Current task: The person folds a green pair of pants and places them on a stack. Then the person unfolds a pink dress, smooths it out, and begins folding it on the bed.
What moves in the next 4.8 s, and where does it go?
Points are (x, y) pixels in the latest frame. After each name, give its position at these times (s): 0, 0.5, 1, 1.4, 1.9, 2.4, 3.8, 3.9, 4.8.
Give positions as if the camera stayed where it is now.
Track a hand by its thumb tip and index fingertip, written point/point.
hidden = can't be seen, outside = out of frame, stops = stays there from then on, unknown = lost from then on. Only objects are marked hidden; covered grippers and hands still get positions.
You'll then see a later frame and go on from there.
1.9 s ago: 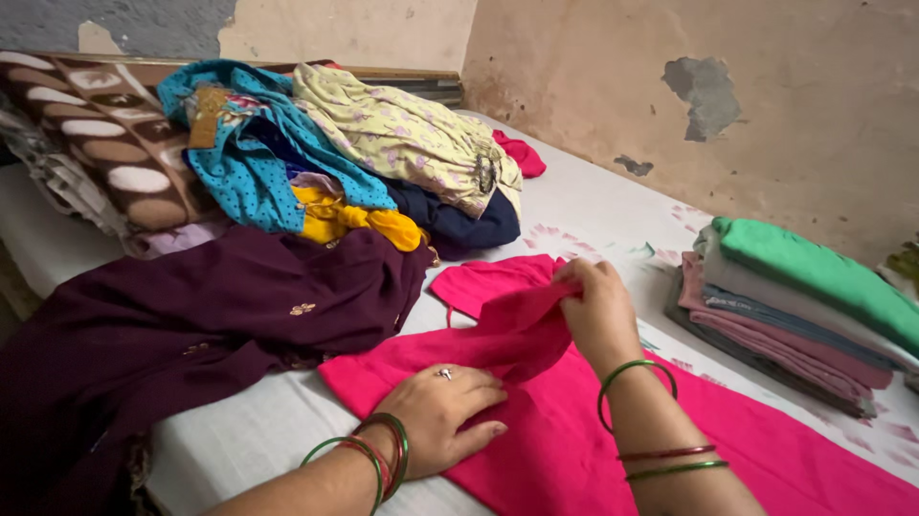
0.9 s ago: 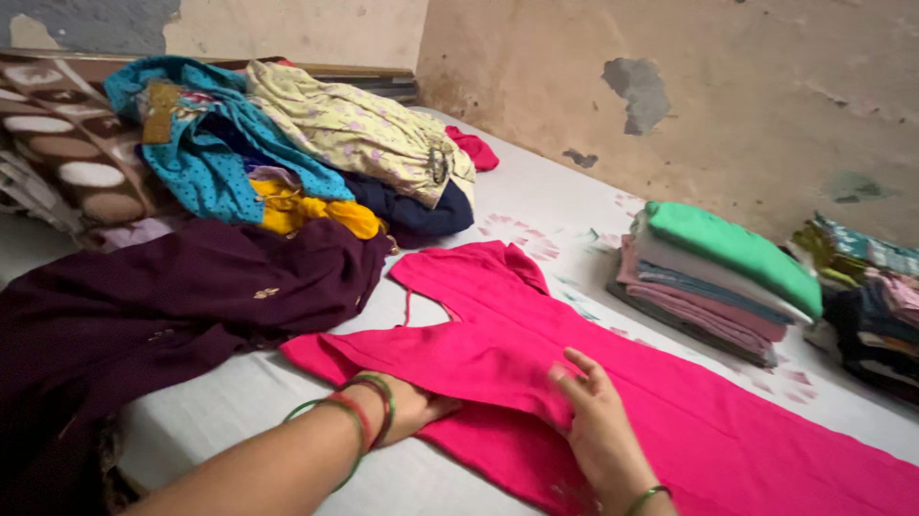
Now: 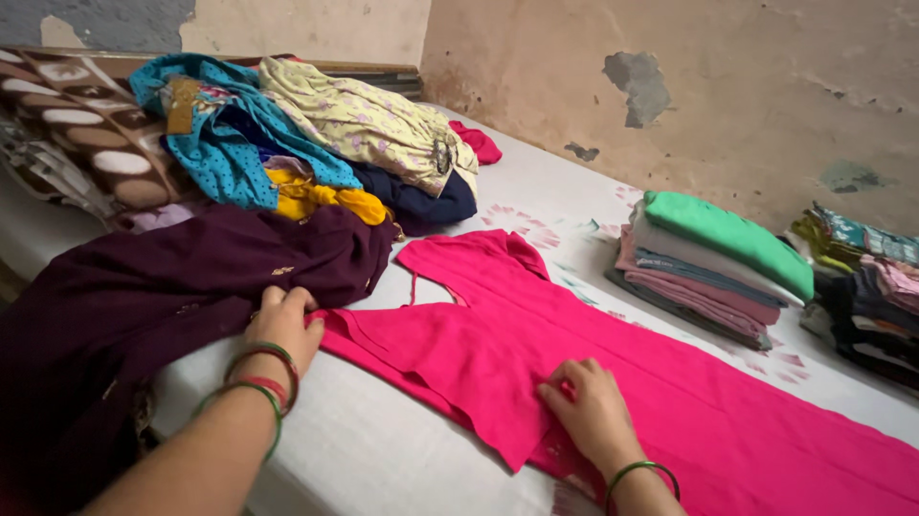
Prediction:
pink dress with gold animal prints: (675, 404) (666, 402) (667, 407) (696, 454) stops
left hand: (322, 324)/(312, 312) (319, 314)/(323, 304) (311, 325)/(309, 302) (340, 355)/(317, 301) (331, 375)/(301, 326) (516, 423)/(510, 380) outside outside (680, 396)/(670, 371)
right hand: (548, 385)/(559, 382) (514, 410)/(532, 363) (506, 417)/(526, 371) (512, 410)/(529, 370) (681, 458)/(682, 422) outside/(729, 488) outside outside outside

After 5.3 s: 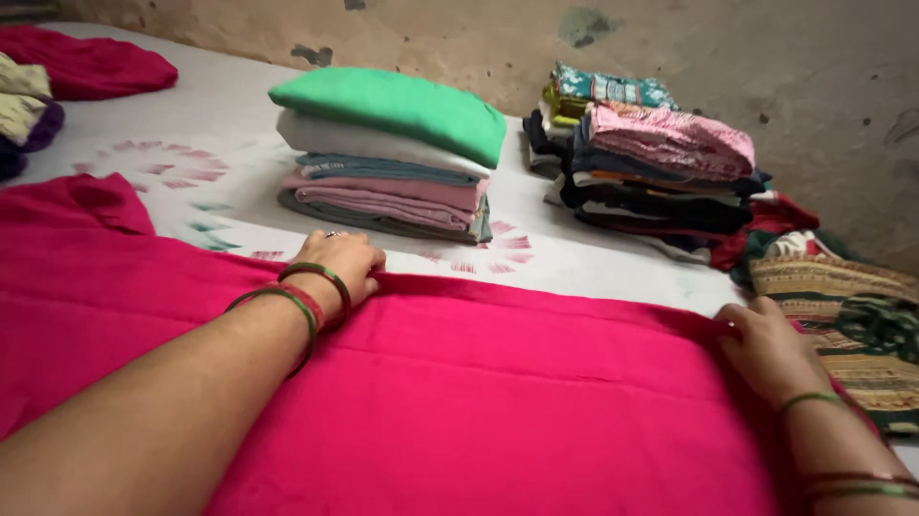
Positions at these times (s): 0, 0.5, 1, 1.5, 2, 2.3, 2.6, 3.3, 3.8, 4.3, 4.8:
pink dress with gold animal prints: (366, 394) (311, 461) (290, 502) (299, 506) (296, 487) (324, 462) (313, 465) (309, 474) (320, 464) (317, 465) (305, 462)
left hand: (372, 287)/(374, 273) (338, 357)/(327, 348) (313, 491)/(321, 465) (301, 501)/(315, 465) (360, 363)/(357, 347) (390, 355)/(367, 346) (377, 348)/(356, 340) outside/(771, 447) outside/(828, 510) outside/(815, 512) outside/(817, 511)
right hand: (729, 343)/(725, 325) (842, 401)/(821, 375) (826, 477)/(808, 448) (877, 512)/(840, 483) (862, 417)/(843, 399) (758, 404)/(755, 395) (749, 400)/(772, 378) (849, 410)/(826, 390) (828, 405)/(826, 399) (850, 385)/(833, 367) (814, 413)/(791, 404)

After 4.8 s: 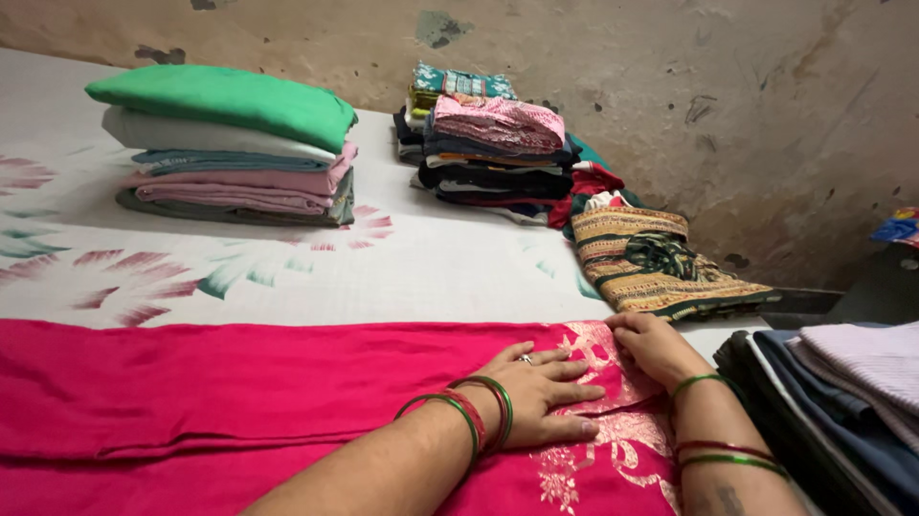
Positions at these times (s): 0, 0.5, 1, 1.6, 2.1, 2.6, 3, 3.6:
pink dress with gold animal prints: (144, 433) (160, 437) (160, 437) (149, 439) (153, 431) (148, 422) (141, 440) (166, 413)
left hand: (593, 438)/(600, 394) (580, 424)/(586, 394) (504, 464)/(512, 421) outside outside outside outside outside
right hand: (615, 330)/(603, 328) (541, 311)/(545, 321) (540, 359)/(573, 334) (301, 335)/(295, 330) (198, 438)/(198, 411) (213, 416)/(206, 403) (216, 394)/(216, 416) (204, 355)/(221, 359)

